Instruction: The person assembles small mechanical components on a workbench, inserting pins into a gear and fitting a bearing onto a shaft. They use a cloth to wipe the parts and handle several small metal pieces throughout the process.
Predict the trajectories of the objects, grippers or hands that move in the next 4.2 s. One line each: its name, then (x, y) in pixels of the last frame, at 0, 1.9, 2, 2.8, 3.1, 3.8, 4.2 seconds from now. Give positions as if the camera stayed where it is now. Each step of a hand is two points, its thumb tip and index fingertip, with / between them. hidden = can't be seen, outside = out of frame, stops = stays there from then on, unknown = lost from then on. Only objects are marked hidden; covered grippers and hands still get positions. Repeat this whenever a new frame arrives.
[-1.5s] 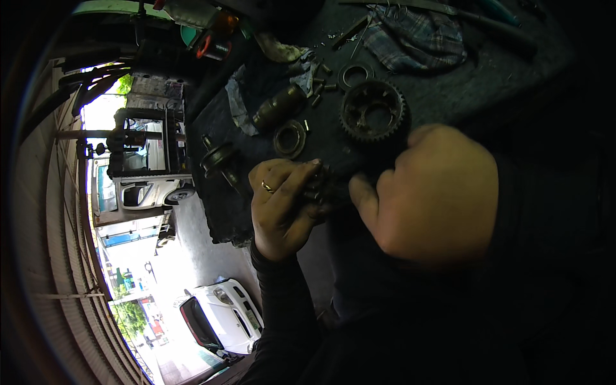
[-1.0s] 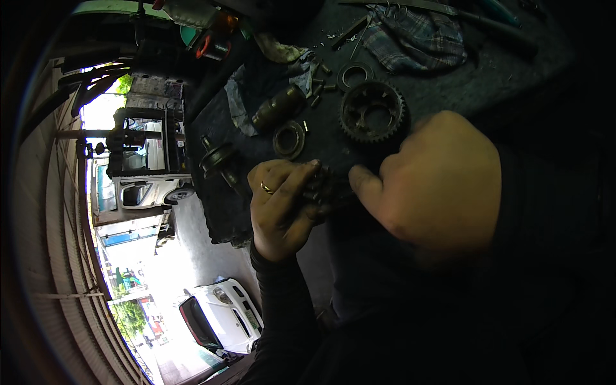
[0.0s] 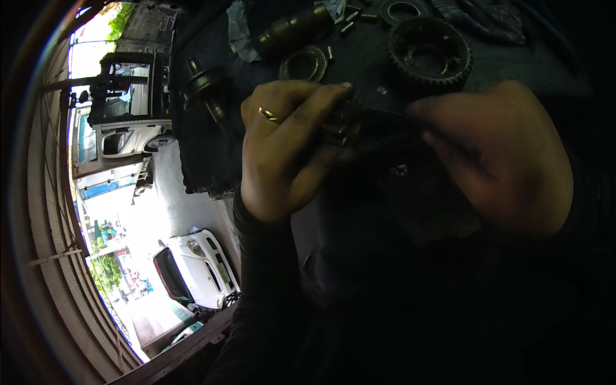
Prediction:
small pinion gear with shaft: (341, 123) (338, 130) (338, 130) (184, 160) (185, 155) (365, 228) (375, 306)
thin flat metal blade: (387, 113) (455, 108) (459, 106) (516, 75) (523, 86) (523, 119) (510, 102)
left hand: (337, 150)/(340, 89) (341, 154)/(333, 94) (340, 155)/(333, 96) (188, 160)/(184, 130) (190, 158)/(186, 129) (364, 299)/(342, 142) (349, 334)/(396, 260)
right hand: (425, 133)/(399, 110) (501, 111)/(465, 80) (509, 110)/(475, 76) (559, 108)/(539, 56) (563, 119)/(543, 79) (556, 148)/(530, 120) (553, 128)/(522, 99)

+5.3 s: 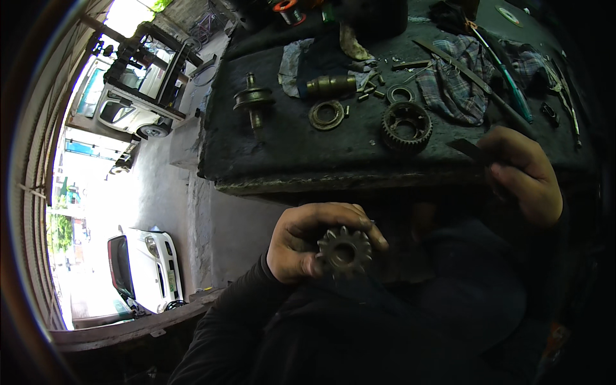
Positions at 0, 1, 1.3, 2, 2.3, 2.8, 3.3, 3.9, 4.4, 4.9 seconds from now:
small pinion gear with shaft: (344, 253) (383, 240) (385, 243) (382, 249) (381, 251) (376, 251) (382, 252) (378, 237) (400, 213) (394, 211)
thin flat metal blade: (470, 150) (531, 139) (542, 137) hidden hidden hidden hidden hidden hidden hidden
blue plaid cloth: (457, 85) (457, 85) (457, 85) (457, 85) (457, 85) (448, 82) (534, 33) (541, 94) (476, 126) (470, 124)
flat file with black handle: (479, 83) (479, 83) (479, 83) (479, 83) (479, 83) (479, 83) (486, 99) (437, 51) stops
teal-handled screwdriver: (503, 72) (503, 72) (503, 72) (503, 72) (503, 72) (503, 72) (493, 90) (462, 76) stops
dark rag with orange patch: (452, 17) (452, 17) (452, 17) (452, 17) (452, 17) (452, 17) (483, 28) (484, 57) (465, 51) (465, 51)
left hand: (312, 272)/(364, 220) (377, 234)/(389, 233) (380, 239)/(390, 237) (380, 252)/(390, 237) (381, 255)/(386, 238) (376, 254)/(382, 237) (381, 256)/(388, 239) (380, 254)/(382, 219) (403, 237)/(405, 183) (393, 220)/(400, 177)
right hand: (497, 172)/(478, 153) (526, 121)/(525, 104) (495, 122)/(491, 112) (549, 119)/(548, 114) (553, 90)/(551, 79) (518, 47)/(515, 43) unknown

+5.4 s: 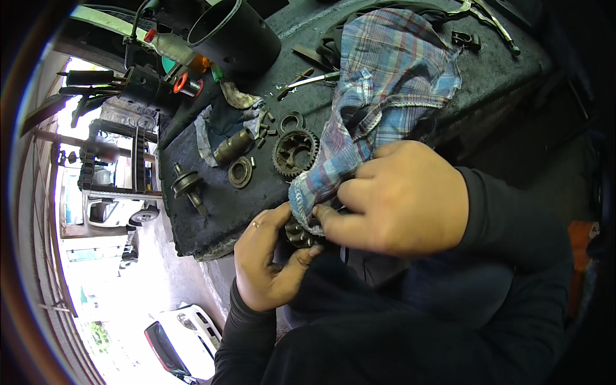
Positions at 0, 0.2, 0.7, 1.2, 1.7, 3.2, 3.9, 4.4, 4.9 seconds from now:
small pinion gear with shaft: (301, 232) (300, 248) (299, 228) (280, 224) (302, 238) (313, 247) (311, 260) (286, 283) (280, 317)
thin flat metal blade: hidden hidden (332, 220) (353, 187) hidden hidden hidden hidden hidden
blue plaid cloth: (385, 96) (383, 101) (390, 94) (393, 88) (391, 97) (395, 102) outside (414, 21) (414, 21)
dark rag with orange patch: (334, 40) (334, 40) (334, 40) (334, 40) (334, 40) (334, 40) (367, 67) (348, 63) (348, 63)
left hand: (318, 247)/(293, 204) (304, 261)/(307, 217) (301, 233)/(288, 206) (301, 249)/(258, 203) (322, 267)/(291, 209) (327, 271)/(309, 218) (298, 287)/(316, 233) (270, 292)/(293, 265) (292, 348)/(271, 289)
right hand: (363, 222)/(339, 217) (350, 230)/(336, 231) (340, 221)/(328, 223) (360, 184)/(345, 182) (375, 217)/(344, 211) (382, 234)/(353, 231) outside unknown

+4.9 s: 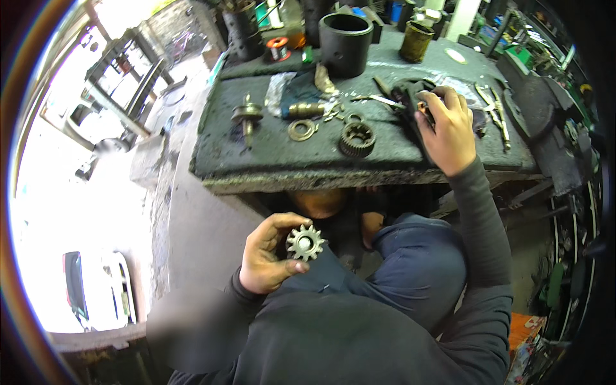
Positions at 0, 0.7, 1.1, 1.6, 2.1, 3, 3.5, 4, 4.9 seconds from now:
small pinion gear with shaft: (305, 243) (333, 203) (385, 101) (405, 129) (397, 142) (404, 129) (400, 129) (397, 130) (392, 136)
left hand: (308, 273)/(303, 218) (265, 246)/(255, 226) (262, 294)/(253, 300) (251, 305)/(260, 307) (255, 303)/(255, 295) (259, 302)/(265, 291) (257, 306)/(261, 294) stops
right hand: (420, 112)/(423, 94) (334, 231)/(324, 215) (391, 120)/(397, 106) (414, 138)/(419, 132) (414, 144)/(416, 133) (421, 136)/(420, 128) (418, 140)/(416, 132) (418, 144)/(417, 135) (411, 148)/(413, 140)

